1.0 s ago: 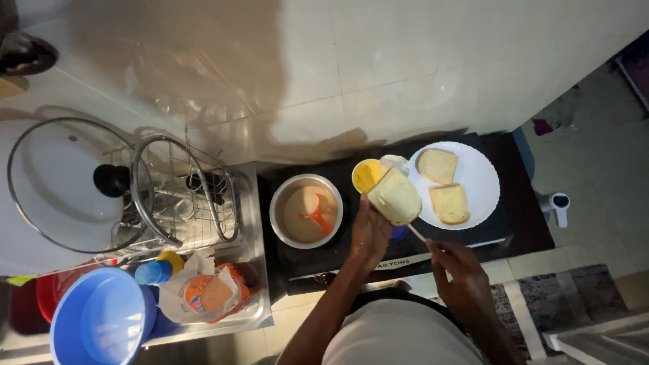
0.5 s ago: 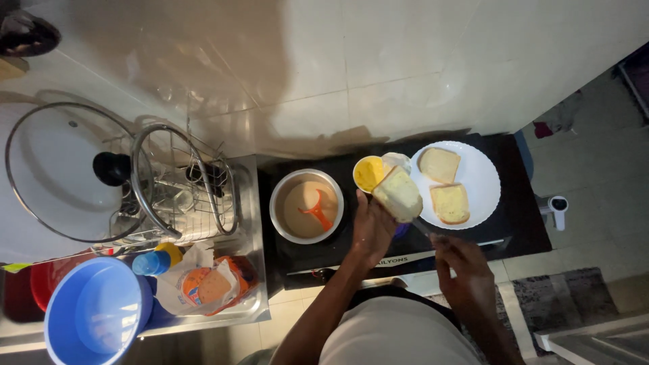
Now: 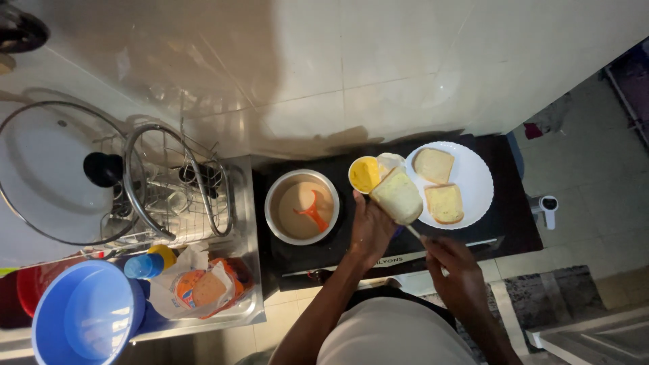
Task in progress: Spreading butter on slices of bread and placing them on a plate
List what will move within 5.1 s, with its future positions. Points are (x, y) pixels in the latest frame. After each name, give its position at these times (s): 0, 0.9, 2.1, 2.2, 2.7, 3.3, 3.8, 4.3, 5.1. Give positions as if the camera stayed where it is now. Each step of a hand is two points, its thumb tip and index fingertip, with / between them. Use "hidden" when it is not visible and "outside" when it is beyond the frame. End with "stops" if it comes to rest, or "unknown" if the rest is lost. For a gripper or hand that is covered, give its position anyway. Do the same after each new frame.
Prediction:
slice of bread: (398, 196) (370, 190) (377, 217) (375, 216) (373, 209) (371, 213) (371, 216) (374, 225) (369, 189)
knife with red handle: (418, 235) (416, 246) (385, 177) (385, 180) (385, 189) (378, 192) (378, 201) (379, 202) (420, 218)
left hand: (356, 191)/(390, 179) (335, 191)/(360, 176) (357, 209)/(362, 198) (360, 209)/(360, 197) (375, 209)/(366, 190) (374, 216)/(368, 192) (378, 219)/(374, 195) (376, 219)/(378, 211) (335, 188)/(367, 175)
right hand: (430, 254)/(424, 236) (444, 274)/(433, 253) (394, 181)/(395, 182) (393, 180)/(393, 183) (389, 187)/(385, 189) (374, 186)/(368, 185) (376, 195)/(373, 191) (383, 206)/(381, 199) (436, 239)/(429, 228)

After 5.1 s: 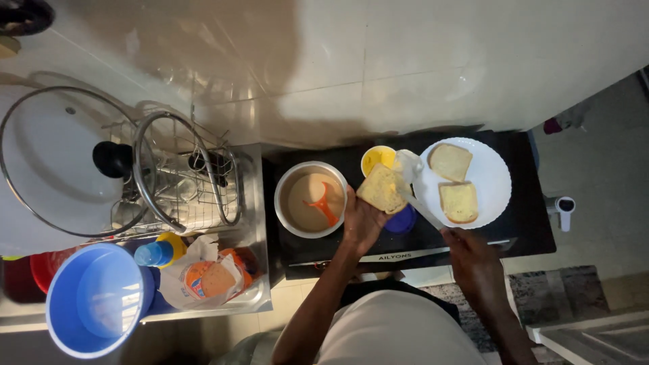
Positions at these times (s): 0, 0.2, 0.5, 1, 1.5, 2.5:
slice of bread: (383, 189) (384, 190) (389, 192) (396, 190) (403, 191) (412, 196)
knife with red handle: (434, 221) (439, 228) (445, 221) (436, 228) (425, 241) (460, 235)
left hand: (348, 187)/(381, 173) (349, 189)/(379, 174) (353, 188)/(383, 174) (363, 187)/(391, 175) (371, 186)/(395, 173) (376, 193)/(405, 181)
right hand: (450, 244)/(443, 231) (455, 254)/(451, 249) (463, 254)/(458, 234) (448, 257)/(445, 240) (443, 267)/(438, 250) (468, 269)/(472, 244)

